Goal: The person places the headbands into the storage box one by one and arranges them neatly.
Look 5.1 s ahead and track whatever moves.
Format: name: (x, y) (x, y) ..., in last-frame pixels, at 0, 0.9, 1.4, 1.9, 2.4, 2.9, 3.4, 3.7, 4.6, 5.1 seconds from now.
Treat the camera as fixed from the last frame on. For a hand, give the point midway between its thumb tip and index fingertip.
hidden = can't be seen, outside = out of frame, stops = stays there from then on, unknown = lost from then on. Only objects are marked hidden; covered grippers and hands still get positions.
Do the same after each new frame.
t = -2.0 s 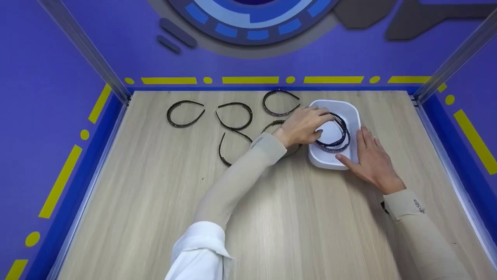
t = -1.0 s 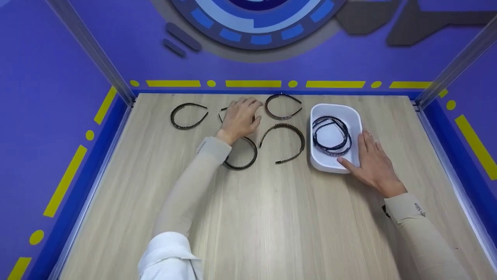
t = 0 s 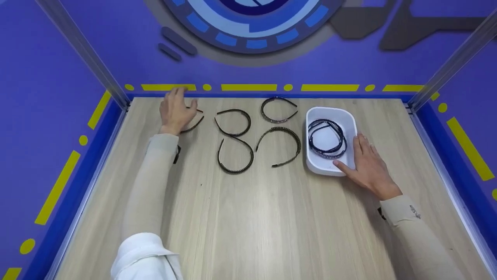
black toothed headband: (186, 120) (186, 120) (185, 119) (187, 124) (189, 127) (188, 132) (185, 134) (185, 137) (195, 137) (205, 136)
left hand: (196, 98) (175, 115) (174, 126) (173, 130) (178, 137) (177, 134) (175, 136) (175, 135) (188, 128) (198, 125)

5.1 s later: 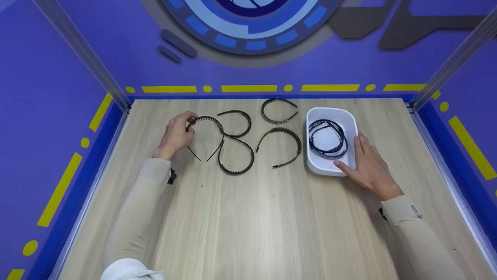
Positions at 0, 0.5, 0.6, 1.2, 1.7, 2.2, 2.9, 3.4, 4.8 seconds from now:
black toothed headband: (205, 137) (216, 135) (219, 135) (236, 131) (249, 128) (272, 124) (300, 123) (318, 125) (327, 135)
left hand: (198, 126) (210, 124) (212, 123) (229, 119) (244, 115) (267, 110) (295, 111) (312, 113) (301, 112)

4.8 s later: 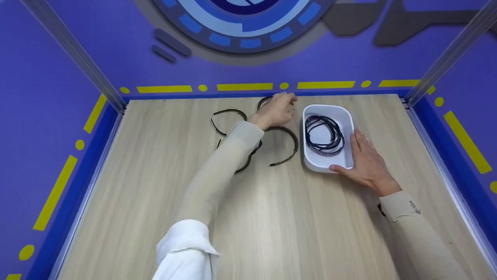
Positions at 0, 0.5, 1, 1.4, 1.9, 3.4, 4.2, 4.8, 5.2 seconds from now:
black wavy headband: (234, 155) (234, 155) (234, 155) (234, 155) (232, 154) (229, 156) (236, 146) (249, 139) (256, 136)
left hand: (297, 109) (276, 120) (246, 142) (239, 157) (241, 174) (237, 172) (245, 162) (254, 157) (262, 152)

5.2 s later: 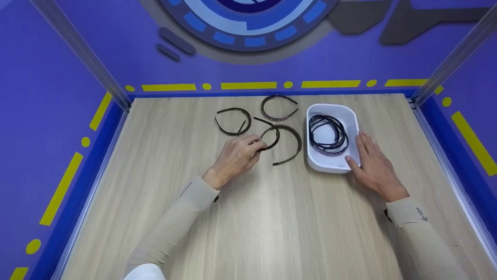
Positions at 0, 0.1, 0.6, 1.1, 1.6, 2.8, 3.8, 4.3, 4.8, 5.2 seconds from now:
black wavy headband: (259, 135) (261, 133) (276, 119) (301, 112) (324, 111) (331, 136) stops
left hand: (266, 151) (267, 150) (280, 140) (305, 132) (328, 130) (339, 138) (294, 128) (286, 130) (281, 131) (278, 134)

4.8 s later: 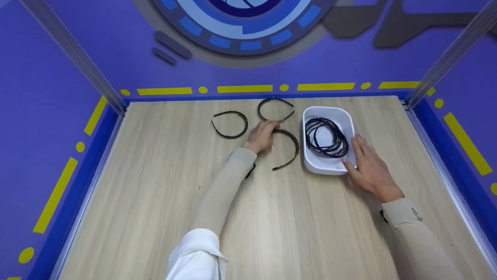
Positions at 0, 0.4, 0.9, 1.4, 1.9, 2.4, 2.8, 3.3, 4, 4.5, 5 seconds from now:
brown toothed headband: (278, 149) (278, 152) (278, 155) (277, 155) (274, 153) (272, 148) (273, 147) (277, 141) (295, 131) (305, 130) (316, 131)
left hand: (278, 134) (275, 136) (276, 138) (271, 139) (267, 137) (264, 133) (265, 131) (267, 126) (283, 117) (293, 116) (304, 118)

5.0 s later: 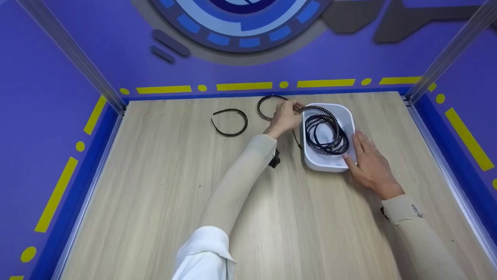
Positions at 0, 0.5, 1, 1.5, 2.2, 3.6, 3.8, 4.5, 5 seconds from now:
brown toothed headband: (316, 128) (323, 131) (327, 132) stops
left hand: (304, 115) (309, 118) (314, 119) (317, 118) (294, 117) (222, 126) (221, 128) (223, 131) (221, 133)

